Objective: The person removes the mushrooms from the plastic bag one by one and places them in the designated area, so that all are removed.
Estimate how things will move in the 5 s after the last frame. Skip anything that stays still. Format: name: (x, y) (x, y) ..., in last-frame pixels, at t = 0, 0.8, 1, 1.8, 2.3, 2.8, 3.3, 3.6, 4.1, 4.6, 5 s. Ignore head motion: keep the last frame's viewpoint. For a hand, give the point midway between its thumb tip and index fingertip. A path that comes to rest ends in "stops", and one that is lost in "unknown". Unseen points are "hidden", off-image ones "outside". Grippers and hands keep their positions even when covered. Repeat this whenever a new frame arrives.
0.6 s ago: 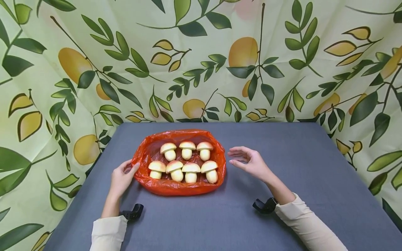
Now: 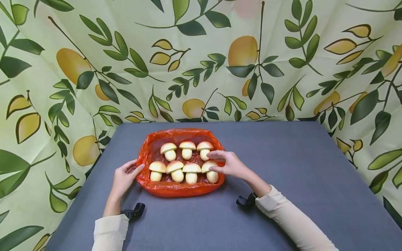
cream mushroom with reddish cap: (211, 171) (211, 169) (212, 169) (214, 161) (218, 155) (223, 149) (230, 143) (231, 143) (234, 143) (236, 143) (238, 143)
right hand: (210, 164) (212, 167) (213, 167) (217, 158) (222, 151) (227, 144) (234, 138) (236, 138) (239, 138) (241, 139) (242, 139)

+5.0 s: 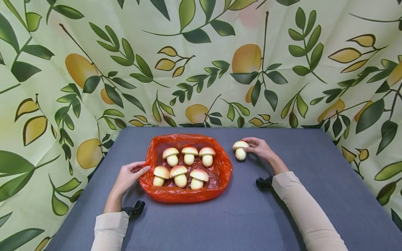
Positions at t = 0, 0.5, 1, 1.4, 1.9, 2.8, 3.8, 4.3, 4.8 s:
right hand: (245, 145) (245, 145) (246, 146) (245, 146) (247, 144) (246, 140) (234, 153) (225, 160) (214, 166)

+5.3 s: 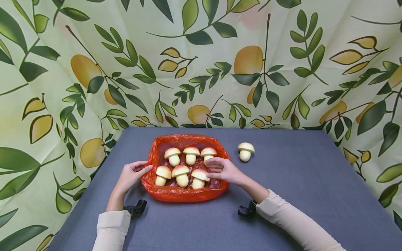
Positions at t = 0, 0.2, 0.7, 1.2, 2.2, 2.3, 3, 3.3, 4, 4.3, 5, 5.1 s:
cream mushroom with reddish cap: (200, 178) (200, 178) (199, 178) (200, 178) (200, 176) (200, 176) (203, 172) (205, 171) (212, 164) (215, 163) (222, 160) (224, 159)
right hand: (207, 171) (205, 173) (204, 175) (204, 178) (204, 173) (204, 173) (207, 169) (208, 167) (216, 160) (219, 159) (227, 155) (228, 155)

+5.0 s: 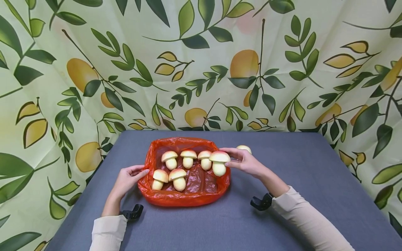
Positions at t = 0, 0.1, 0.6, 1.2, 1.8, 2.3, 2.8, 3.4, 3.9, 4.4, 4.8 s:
cream mushroom with reddish cap: (219, 162) (221, 162) (230, 159) (237, 155) (246, 152) (251, 150) (254, 150) (259, 151) (260, 153) stops
right hand: (223, 158) (225, 157) (234, 155) (243, 151) (251, 147) (257, 146) (261, 145) (266, 146) (265, 148) (268, 150) (267, 152)

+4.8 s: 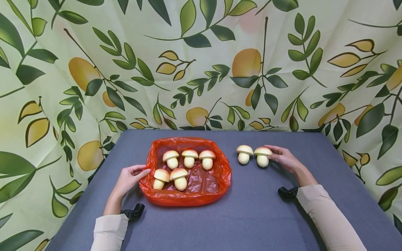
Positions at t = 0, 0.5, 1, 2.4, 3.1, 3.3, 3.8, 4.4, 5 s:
right hand: (269, 152) (268, 153) (267, 152) (266, 153) (270, 149) (271, 147) (268, 143) (257, 148) (246, 155)

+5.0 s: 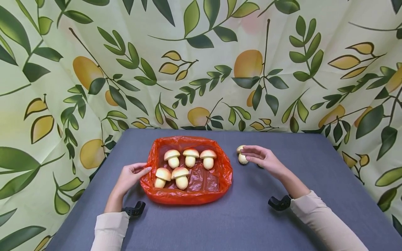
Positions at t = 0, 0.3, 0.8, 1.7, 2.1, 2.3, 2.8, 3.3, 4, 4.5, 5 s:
right hand: (247, 155) (241, 157) (229, 164) (208, 174) (198, 177) (195, 176) (189, 173) (184, 174) (181, 174) (184, 173) (189, 172)

